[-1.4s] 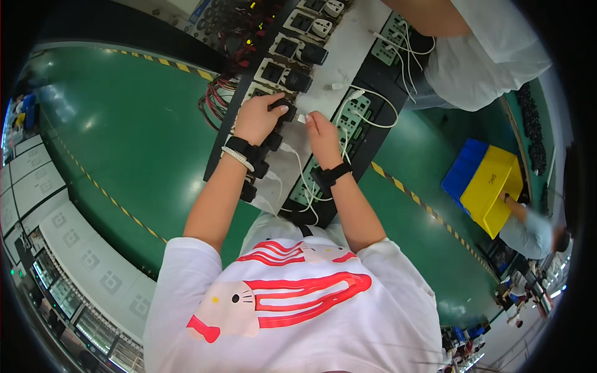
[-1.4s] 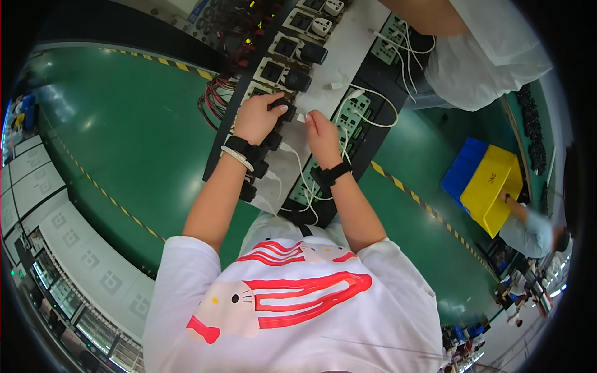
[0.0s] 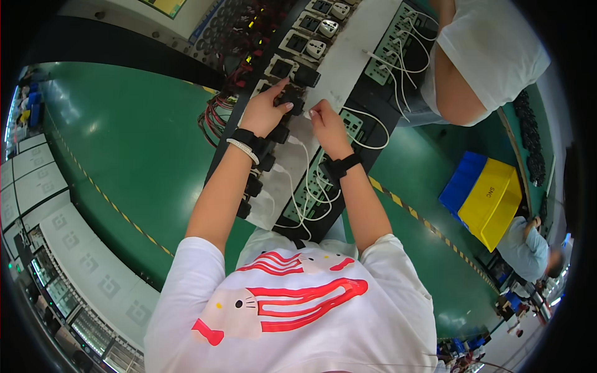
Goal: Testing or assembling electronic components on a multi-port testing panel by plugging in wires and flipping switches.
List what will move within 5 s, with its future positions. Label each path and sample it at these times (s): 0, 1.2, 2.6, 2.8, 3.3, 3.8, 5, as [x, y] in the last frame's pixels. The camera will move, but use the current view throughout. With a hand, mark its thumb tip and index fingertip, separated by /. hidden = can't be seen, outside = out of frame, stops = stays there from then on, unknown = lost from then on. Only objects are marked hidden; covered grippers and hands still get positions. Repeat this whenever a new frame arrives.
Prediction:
white USB cable: [387, 135] [386, 132] hidden [365, 144] [366, 141] [372, 127] [372, 127]
left hand: [290, 104]/[285, 85] [288, 110]/[287, 93] [306, 79]/[299, 67] [305, 79]/[299, 66] [303, 78]/[297, 65] [318, 128]/[313, 125] [285, 202]/[284, 196]
right hand: [312, 112]/[314, 113] [314, 113]/[316, 115] [326, 83]/[322, 90] [324, 86]/[321, 92] [324, 84]/[322, 87] [343, 133]/[347, 131] [330, 159]/[337, 161]

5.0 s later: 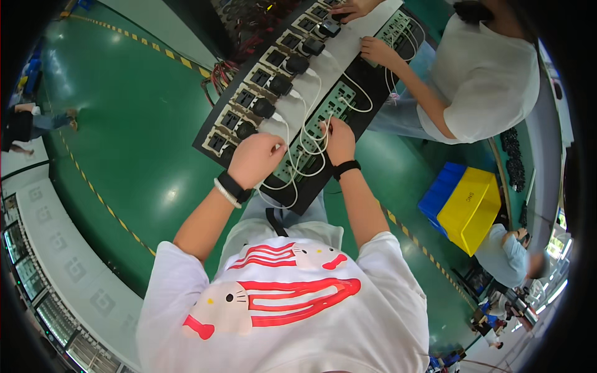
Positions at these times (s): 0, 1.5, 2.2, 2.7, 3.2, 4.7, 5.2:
white USB cable: hidden hidden [365, 87] [367, 92] [384, 100] [382, 84] [384, 84]
left hand: [281, 149]/[279, 145] [291, 166]/[290, 166] [341, 200]/[337, 193] [372, 140]/[369, 132] [326, 35]/[315, 27] [323, 37]/[317, 32] [324, 38]/[318, 33]
right hand: [323, 127]/[329, 130] [321, 156]/[334, 152] [337, 153]/[336, 149] [375, 112]/[378, 100] [399, 102]/[390, 84] [337, 48]/[332, 54] [338, 48]/[334, 54]

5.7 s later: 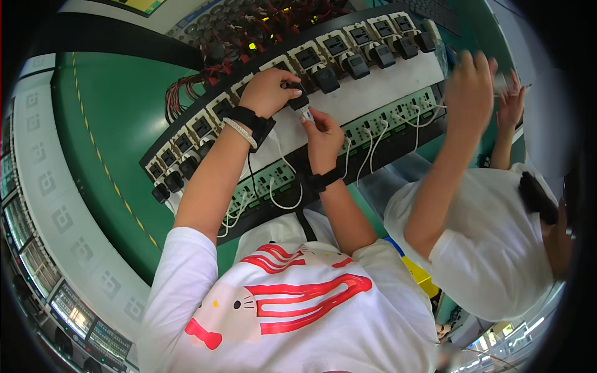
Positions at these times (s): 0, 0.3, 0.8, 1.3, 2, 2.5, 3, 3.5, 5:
white USB cable: [344, 173] [343, 175] [319, 174] stops
white USB cable: [364, 164] [364, 164] [360, 167] [373, 201] [334, 147] [365, 149] [340, 138] [333, 159] [333, 159]
white USB cable: [371, 157] [371, 157] [371, 157] [371, 157] [371, 157] [371, 157] [371, 157] [371, 157] [351, 136]
left hand: [297, 95]/[296, 83] [297, 95]/[296, 83] [294, 87]/[293, 76] [298, 84]/[294, 72] [329, 77]/[327, 63] [328, 81]/[325, 67] [329, 80]/[326, 66] [328, 75]/[323, 61] [353, 66]/[347, 53]
right hand: [304, 119]/[310, 110] [300, 118]/[309, 110] [371, 170]/[373, 170] [369, 252]/[369, 229] [341, 102]/[329, 103] [327, 100]/[328, 99] [331, 98]/[336, 94] [370, 168]/[382, 158] [364, 87]/[354, 93]

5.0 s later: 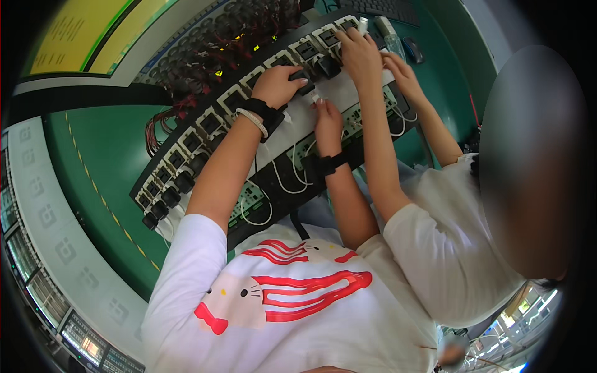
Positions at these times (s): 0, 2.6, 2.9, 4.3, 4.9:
left hand: [304, 82]/[299, 69] [237, 275]/[236, 271] [260, 247]/[261, 241] [264, 284]/[265, 278] [256, 320]/[258, 313]
right hand: [320, 100]/[312, 107] outside outside [339, 268]/[341, 264] [358, 265]/[360, 254]

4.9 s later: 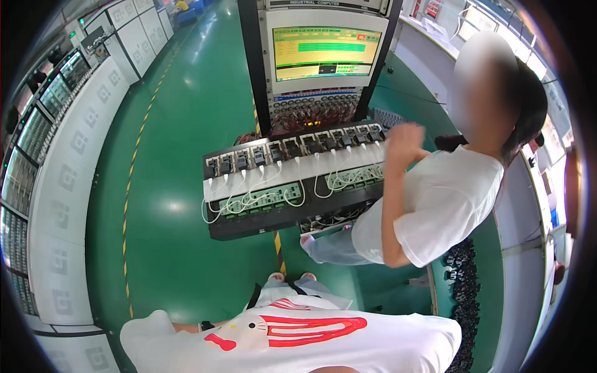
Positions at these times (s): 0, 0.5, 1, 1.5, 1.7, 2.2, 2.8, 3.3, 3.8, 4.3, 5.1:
black charger: [210, 172] [210, 172] [210, 172] [210, 172] [210, 172] [210, 172] [210, 172] [210, 172] [204, 169] [199, 203] [193, 208]
white USB cable: [205, 218] [205, 218] [205, 218] [205, 218] [205, 218] [205, 218] [205, 218] [205, 218] [199, 211] [202, 208] [205, 202]
left hand: [212, 337]/[216, 336] [214, 336]/[216, 334] [226, 328]/[226, 325] [245, 327]/[243, 323] [245, 327]/[243, 323] [253, 323]/[250, 317] [298, 265]/[294, 266] [198, 206]/[200, 207] [212, 174]/[212, 175] [196, 195]/[200, 197] [192, 208]/[193, 202]
right hand: [350, 299]/[353, 293] [354, 285]/[357, 279] [352, 267]/[355, 261] [357, 255]/[360, 248] [353, 254]/[356, 246] [356, 252]/[360, 245] [285, 274]/[286, 273] [235, 226]/[237, 229] [200, 175]/[206, 162] [195, 207]/[201, 200] [195, 203]/[200, 207]

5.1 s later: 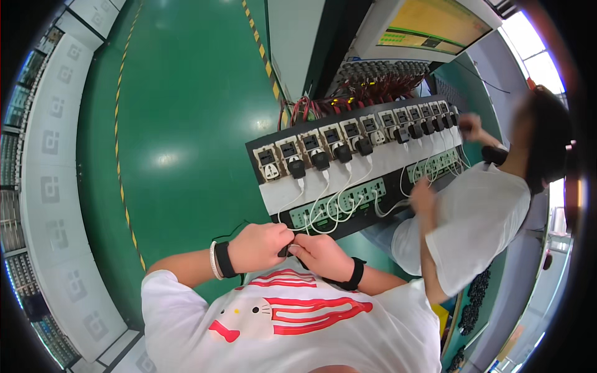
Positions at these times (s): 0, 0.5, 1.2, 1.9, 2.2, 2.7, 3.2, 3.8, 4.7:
black charger: [283, 248] [276, 233] [274, 238] [209, 184] [278, 147] hidden hidden hidden [277, 176]
black charger: [297, 169] [297, 169] [297, 169] [297, 169] [297, 169] [300, 207] [279, 255] [277, 260] [284, 159]
white USB cable: [285, 205] [285, 205] [285, 205] [303, 199] [310, 197] [313, 232] [316, 224] [310, 232] [288, 230]
left hand: [284, 253]/[283, 243] [279, 240]/[276, 231] [278, 244]/[276, 236] [218, 185]/[209, 178] [282, 154]/[272, 146] [275, 197]/[275, 192] [279, 267]/[289, 246] [278, 272]/[289, 254] [281, 158]/[282, 148]
right hand: [291, 248]/[297, 248] [290, 238]/[297, 242] [289, 240]/[296, 245] [352, 229]/[352, 233] [303, 183]/[310, 168] [309, 213]/[300, 195] [293, 259]/[298, 255] [292, 267]/[297, 262] [317, 161]/[330, 150]

